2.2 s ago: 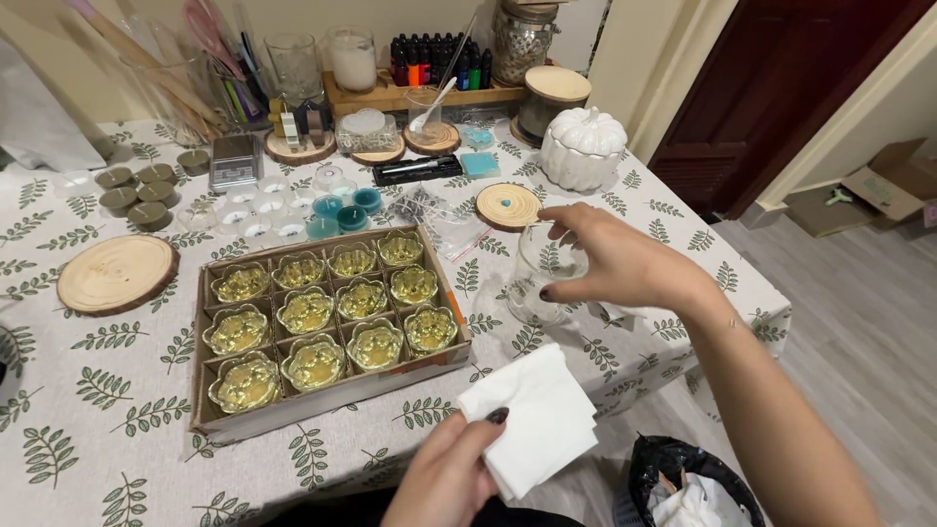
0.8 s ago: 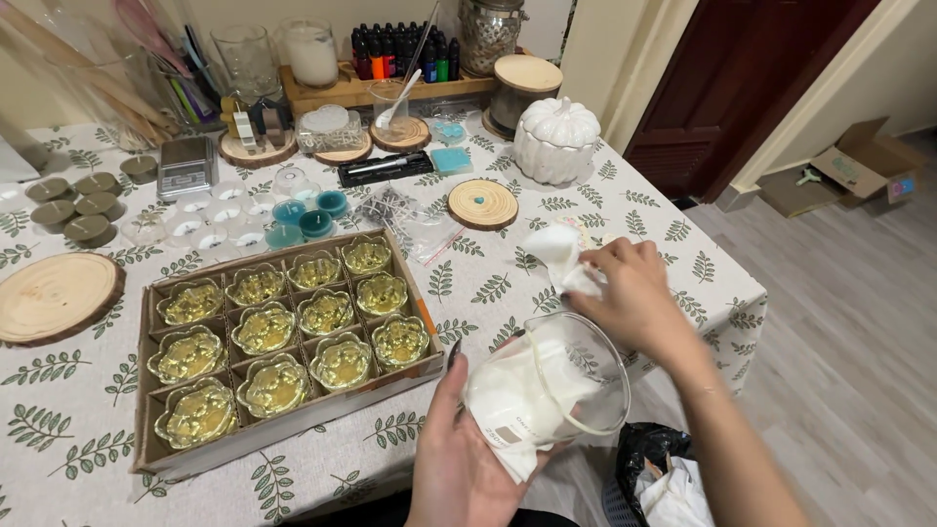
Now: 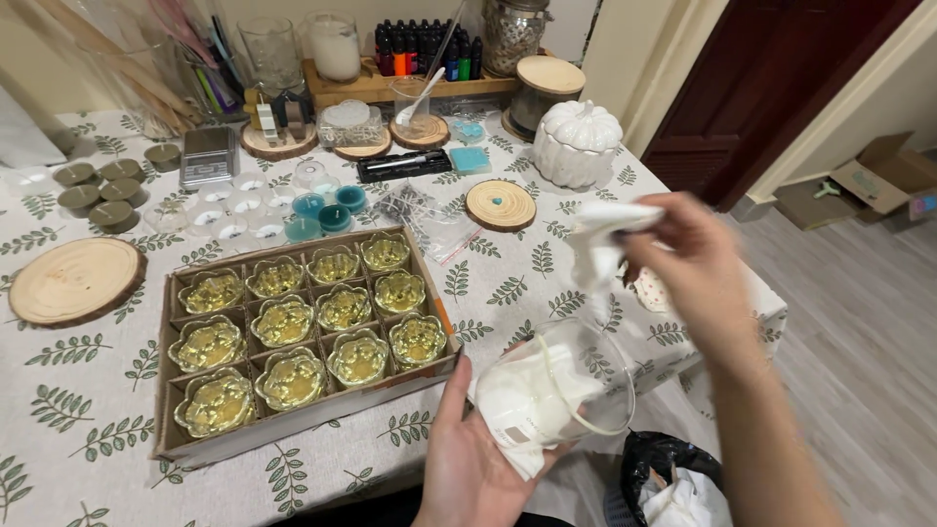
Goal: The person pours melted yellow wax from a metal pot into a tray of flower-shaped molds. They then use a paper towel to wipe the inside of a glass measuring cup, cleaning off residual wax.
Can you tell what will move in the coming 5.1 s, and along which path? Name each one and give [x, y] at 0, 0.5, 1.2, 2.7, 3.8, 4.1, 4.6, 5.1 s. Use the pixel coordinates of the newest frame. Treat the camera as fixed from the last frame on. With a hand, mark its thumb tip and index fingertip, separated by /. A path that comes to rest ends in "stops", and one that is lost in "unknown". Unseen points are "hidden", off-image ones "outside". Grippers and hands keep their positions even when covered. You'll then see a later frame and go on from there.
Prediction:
clear glass measuring beaker: [556, 385] [558, 380] [579, 403] [606, 417] [610, 435] [605, 451] [621, 454] [615, 420]
folded white paper towel: [523, 404] [520, 395] [521, 417] [531, 382] [528, 415] [525, 397] [534, 389] [525, 409]
crumpled white paper towel: [603, 246] [711, 346] [558, 403] [580, 389] [560, 426] [559, 443] [575, 456] [563, 433]
left hand: [461, 360]/[547, 337] [468, 352]/[532, 331] [488, 356]/[550, 340] [553, 379]/[564, 335] [533, 395]/[562, 341] [536, 405]/[544, 338] [536, 403]/[543, 332] [536, 377]/[544, 341]
right hand: [628, 241]/[624, 212] [747, 354]/[741, 328] [654, 434]/[599, 390] [610, 485]/[564, 414] [618, 510]/[566, 422] outside/[557, 448] outside/[569, 452] [614, 508]/[563, 420]

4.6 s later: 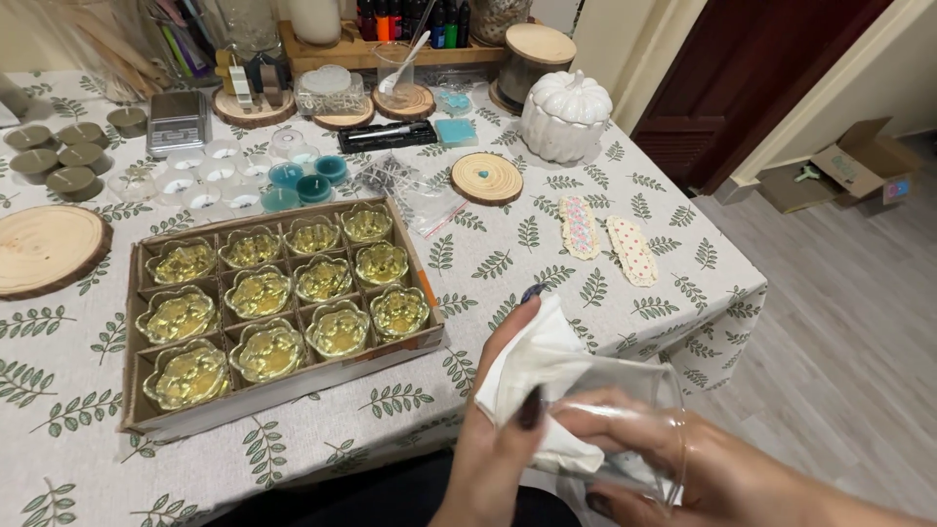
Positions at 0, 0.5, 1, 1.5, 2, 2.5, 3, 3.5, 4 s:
clear glass measuring beaker: [605, 422] [599, 390] [602, 373] [596, 398] [612, 399] [618, 402] [615, 394] [624, 408] [582, 328]
folded white paper towel: [520, 359] [511, 380] [520, 385] [517, 357] [523, 387] [535, 353] [517, 371] [543, 349] [513, 319]
crumpled white paper towel: [559, 425] [548, 402] [555, 388] [543, 416] [561, 376] [580, 420] [558, 372] [582, 425] [583, 333]
left hand: [522, 371]/[530, 304] [523, 347]/[530, 313] [493, 354]/[529, 299] [589, 408]/[520, 295] [524, 361]/[547, 300] [596, 441]/[520, 293] [589, 407]/[526, 294] [617, 494]/[549, 307] [531, 302]/[564, 295]
right hand: [607, 502]/[553, 421] [595, 474]/[548, 390] [623, 460]/[566, 395] [635, 482]/[574, 401] [638, 479]/[550, 422] [687, 465]/[593, 387] [645, 477]/[555, 398] [670, 465]/[613, 389] [639, 347]/[580, 303]

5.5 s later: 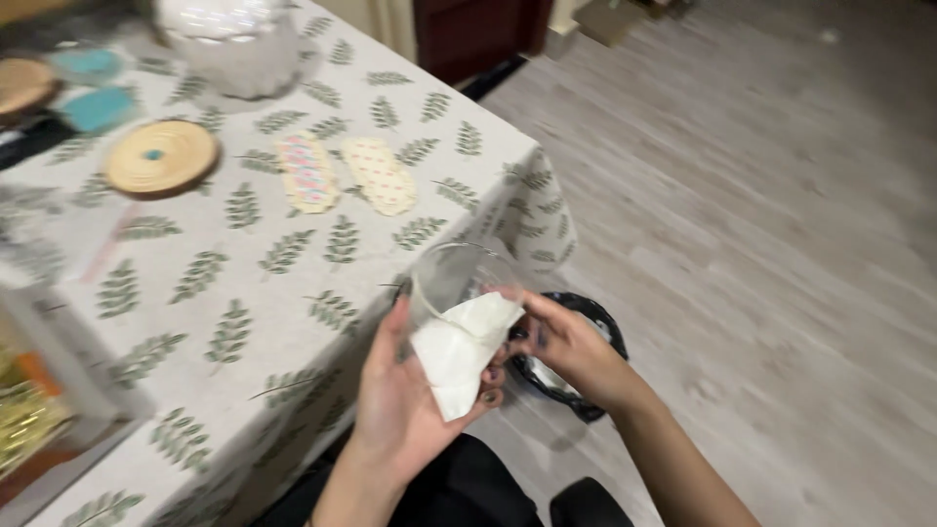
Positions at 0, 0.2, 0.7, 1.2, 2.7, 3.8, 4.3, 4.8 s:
clear glass measuring beaker: [466, 307] [446, 321] [244, 362] [206, 414] [136, 494] [126, 491] [29, 388] outside
folded white paper towel: [461, 348] [424, 351] [265, 372] [344, 322] [165, 517] [177, 469] [80, 379] outside
left hand: [399, 299]/[496, 313] [342, 317]/[435, 297] [134, 473]/[89, 392] outside/[188, 382] outside outside outside outside
right hand: [527, 340]/[500, 297] [453, 397]/[444, 296] [332, 396]/[308, 316] [364, 286]/[341, 269] outside/[153, 479] [211, 513]/[171, 407] [107, 405]/[77, 344] [21, 499]/outside

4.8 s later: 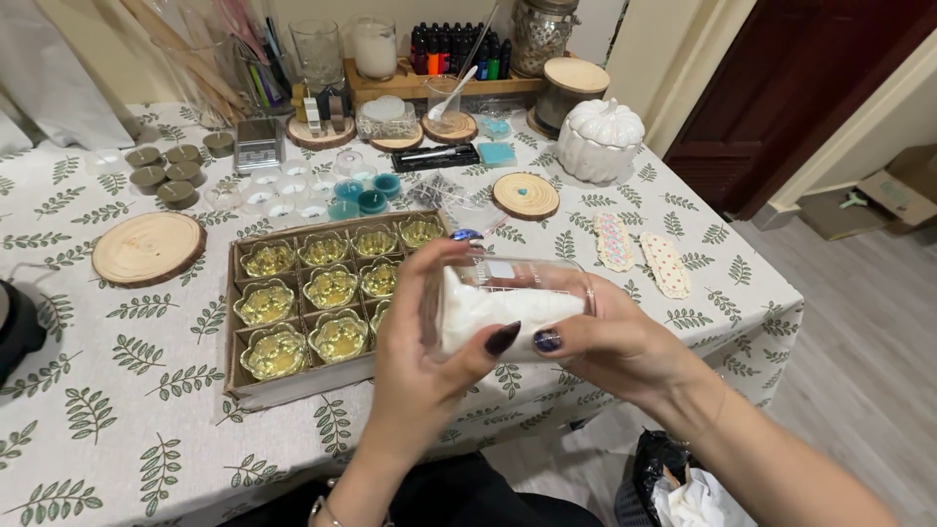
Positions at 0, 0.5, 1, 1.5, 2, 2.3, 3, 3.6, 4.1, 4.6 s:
clear glass measuring beaker: [509, 309] [514, 316] [497, 330] [505, 320] [518, 353] [489, 365] [497, 378] [528, 371] [517, 376] [510, 381]
folded white paper towel: [508, 316] [502, 334] [498, 368] [512, 326] [514, 356] [507, 398] [492, 419] [520, 402] [506, 406] [498, 408]
left hand: [504, 341]/[462, 245] [502, 376]/[456, 260] [461, 346]/[445, 267] [483, 379]/[448, 262] [492, 428]/[472, 294] [444, 417]/[454, 289] [437, 469]/[450, 310] [478, 482]/[448, 297] [492, 449]/[466, 341] [463, 427]/[457, 315]
right hand: [556, 343]/[500, 285] [546, 358]/[492, 302] [506, 400]/[490, 336] [549, 350]/[518, 298] [556, 377]/[496, 318] [513, 429]/[496, 374] [526, 452]/[496, 402] [566, 430]/[531, 358] [599, 427]/[504, 368] [551, 455]/[505, 388]

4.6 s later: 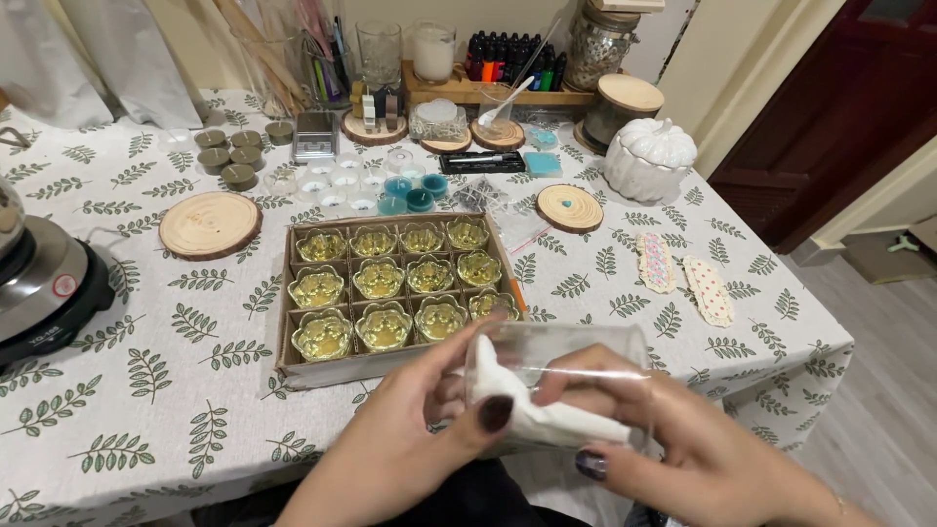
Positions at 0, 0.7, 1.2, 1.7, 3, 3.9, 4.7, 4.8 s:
clear glass measuring beaker: [558, 386] [573, 366] [503, 348] [721, 402] outside outside outside outside
folded white paper towel: [542, 413] [558, 397] [697, 320] [789, 439] hidden hidden hidden hidden
left hand: [516, 424]/[505, 317] [519, 436]/[517, 298] [472, 402]/[465, 305] [655, 377]/[706, 398] outside/[82, 406] outside outside outside
right hand: [595, 464]/[549, 394] [612, 448]/[565, 389] [739, 336]/[700, 287] [804, 456]/[795, 431] outside outside outside outside

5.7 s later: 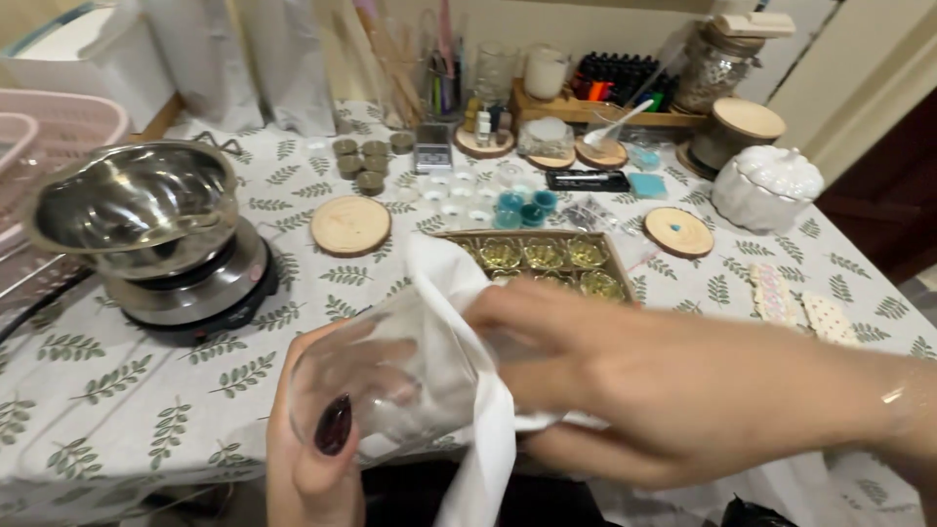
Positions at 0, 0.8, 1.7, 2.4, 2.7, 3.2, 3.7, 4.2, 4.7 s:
clear glass measuring beaker: [395, 373] [531, 399] [609, 391] [607, 441] [646, 413] [629, 408] [616, 397] [595, 400] [608, 422]
large white paper towel sheet: [466, 366] [562, 433] [617, 402] [600, 458] [630, 410] [641, 429] [628, 395] [603, 375] [599, 381]
left hand: [372, 419]/[368, 323] [479, 381]/[477, 335] [588, 360]/[553, 320] [551, 395]/[536, 379] [632, 513]/[568, 352] [598, 434]/[556, 350] [611, 428]/[567, 358] [627, 458]/[531, 356] [640, 495]/[609, 429]
right hand: [548, 453]/[511, 405] [598, 495]/[532, 442] [655, 500]/[600, 439] [641, 516]/[585, 451] [674, 479]/[634, 403] [665, 467]/[660, 379] [652, 433]/[636, 399] [633, 353]/[612, 356] [612, 367]/[579, 359]

